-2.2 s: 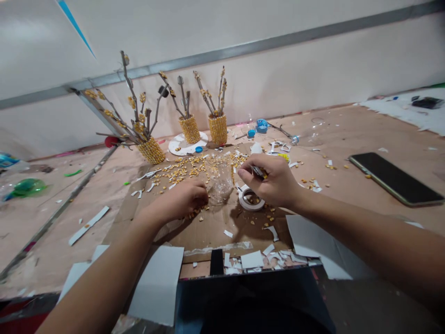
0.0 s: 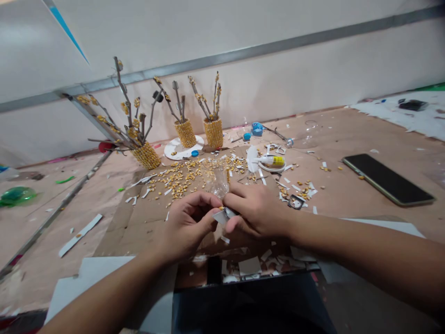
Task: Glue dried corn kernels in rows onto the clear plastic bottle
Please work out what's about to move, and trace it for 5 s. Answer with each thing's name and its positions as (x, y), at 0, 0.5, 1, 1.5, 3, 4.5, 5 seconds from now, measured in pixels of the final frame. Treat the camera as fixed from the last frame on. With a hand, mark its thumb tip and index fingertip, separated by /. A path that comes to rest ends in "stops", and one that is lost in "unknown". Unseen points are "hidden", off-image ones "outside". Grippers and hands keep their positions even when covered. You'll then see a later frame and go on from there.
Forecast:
clear plastic bottle: (220, 183) (220, 183) (220, 183) (220, 183) (209, 182) stops
yellow and black utility knife: (228, 214) (227, 216) (256, 208) (255, 217) (249, 185) (254, 186) (264, 157)
left hand: (225, 213)/(221, 209) (222, 215)/(220, 216) (219, 211)/(218, 213) (219, 202)/(222, 206) (220, 195)/(199, 167) (220, 198)/(199, 167) (216, 190)/(202, 163)
right hand: (222, 233)/(223, 210) (220, 235)/(227, 213) (230, 210)/(226, 205) (231, 209)/(222, 206) (236, 184)/(231, 185) (237, 188)/(234, 188) (246, 160)/(248, 165)

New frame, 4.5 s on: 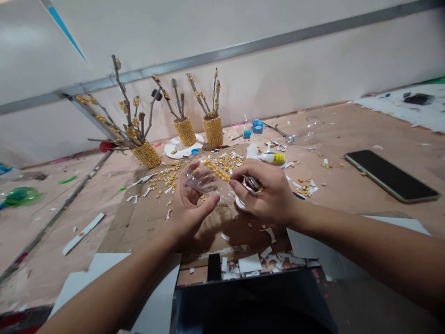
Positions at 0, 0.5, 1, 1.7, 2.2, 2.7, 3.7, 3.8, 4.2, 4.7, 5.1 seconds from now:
yellow and black utility knife: (253, 184) (263, 154) (263, 146) (258, 152) (259, 152) (260, 152) (252, 229) (247, 220) (230, 204) (229, 206) (227, 211)
left hand: (220, 196)/(198, 165) (215, 188)/(201, 161) (218, 191)/(200, 157) (191, 191)/(191, 192) (186, 203)/(186, 205) (182, 212)/(186, 215) (226, 206)/(224, 209) (223, 203)/(222, 205) (221, 201)/(220, 203) (223, 203)/(221, 203) (220, 207)/(218, 208)
right hand: (236, 186)/(233, 185) (245, 157)/(248, 162) (251, 152)/(251, 155) (247, 159)/(249, 164) (246, 157)/(250, 163) (245, 157)/(252, 165) (232, 210)/(220, 210) (227, 211)/(226, 204) (220, 219)/(230, 204) (220, 221)/(229, 207) (220, 225)/(227, 212)

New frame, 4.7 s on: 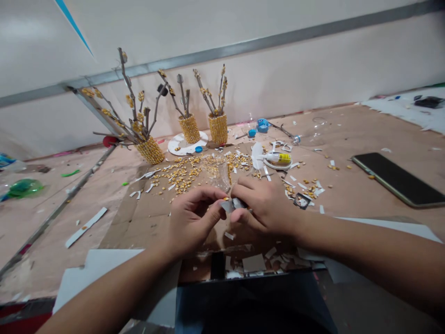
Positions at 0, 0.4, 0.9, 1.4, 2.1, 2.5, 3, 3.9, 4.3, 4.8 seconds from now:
yellow and black utility knife: (235, 204) (233, 209) (232, 214) (232, 218) (255, 207) (261, 200) (271, 155) (259, 175) (249, 181) (250, 185)
dried corn kernel: (227, 199) (226, 204) (224, 210) (224, 214) (226, 209) hidden hidden hidden hidden hidden
left hand: (230, 201)/(227, 201) (226, 204)/(225, 205) (224, 208)/(223, 214) (222, 212)/(224, 222) (231, 209)/(225, 214) (229, 200)/(213, 196) (219, 178)/(196, 157) (218, 180)/(198, 162) stops
right hand: (228, 219)/(235, 205) (228, 223)/(232, 210) (224, 230)/(231, 212) (221, 240)/(234, 213) (231, 216)/(233, 209) (238, 194)/(237, 195) (243, 163)/(243, 164) (241, 181)/(240, 183) (238, 184)/(234, 183) (240, 189)/(236, 186)

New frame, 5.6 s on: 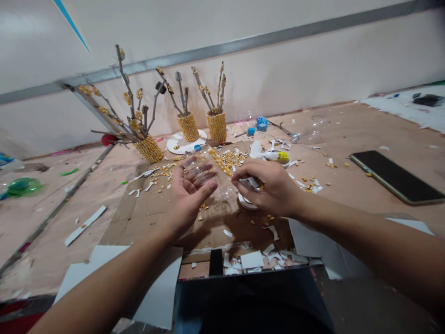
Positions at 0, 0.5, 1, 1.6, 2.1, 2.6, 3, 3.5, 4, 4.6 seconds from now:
clear plastic bottle: (211, 173) (211, 174) (213, 175) (213, 174) (215, 179) stops
yellow and black utility knife: (251, 183) (252, 186) (255, 184) (258, 178) (255, 173) (254, 174) (257, 168) (262, 155) (263, 157) (263, 159)
left hand: (217, 182)/(196, 160) (217, 181)/(198, 162) (219, 183)/(199, 162) (216, 181)/(200, 162) (212, 180)/(207, 162) (209, 179)/(207, 164) (215, 183)/(202, 158) (219, 188)/(204, 154) (199, 194)/(201, 193) (180, 184)/(185, 184)
right hand: (237, 185)/(233, 183) (238, 187)/(232, 186) (238, 185)/(234, 184) (239, 180)/(234, 181) (231, 185)/(235, 186) (233, 186)/(234, 182) (238, 177)/(239, 174) (244, 161)/(247, 161) stops

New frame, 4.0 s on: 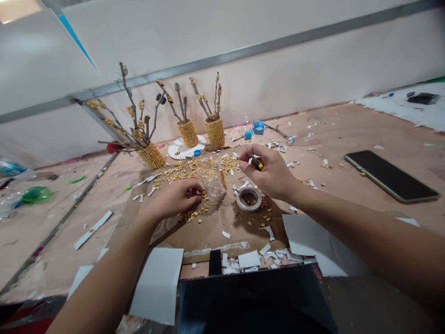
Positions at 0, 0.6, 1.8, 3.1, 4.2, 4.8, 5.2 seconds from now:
yellow and black utility knife: (256, 161) (256, 164) (258, 167) (234, 205) (231, 208) (230, 211) (231, 218)
dried corn kernel: hidden hidden hidden (221, 200) (224, 203) (224, 205) (223, 214)
left hand: (199, 198)/(200, 197) (181, 189)/(186, 189) (191, 181)/(193, 183) (225, 202)/(224, 204) (228, 204)/(227, 210) (227, 205)/(226, 212) (225, 220)/(223, 224)
right hand: (240, 163)/(242, 163) (240, 165)/(242, 166) (246, 168)/(244, 168) (228, 223)/(234, 203) (225, 224)/(230, 205) (225, 226)/(228, 208) (228, 231)/(230, 209)

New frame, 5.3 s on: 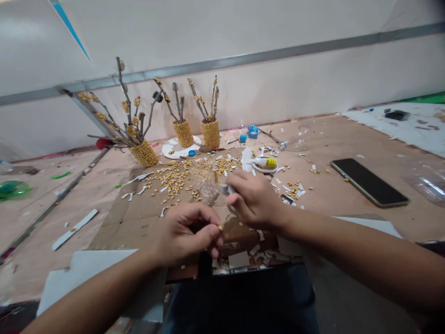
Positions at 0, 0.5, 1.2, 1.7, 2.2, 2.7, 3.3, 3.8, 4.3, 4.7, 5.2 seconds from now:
yellow and black utility knife: (229, 189) (249, 210) (244, 176) (238, 185) (241, 187) (240, 188) (252, 156) (248, 169) (246, 168) (246, 174) (238, 186)
dried corn kernel: (220, 227) (214, 200) hidden hidden hidden hidden hidden hidden hidden hidden hidden
left hand: (219, 225)/(216, 229) (218, 200)/(216, 207) (206, 179)/(192, 162) (207, 188)/(188, 173) (207, 188)/(189, 173) (208, 189)/(189, 173) (214, 188)/(198, 165) (210, 186)/(190, 159) (199, 185)/(183, 164) (217, 209)/(221, 204) (221, 209)/(228, 207)
right hand: (227, 207)/(227, 199) (222, 208)/(215, 207) (229, 178)/(231, 182) (227, 186)/(225, 186) (230, 188)/(223, 187) (228, 188)/(224, 188) (246, 162)/(242, 164) (249, 178)/(245, 178) (246, 178)/(247, 179) (234, 196)/(237, 193) (225, 214)/(226, 207)

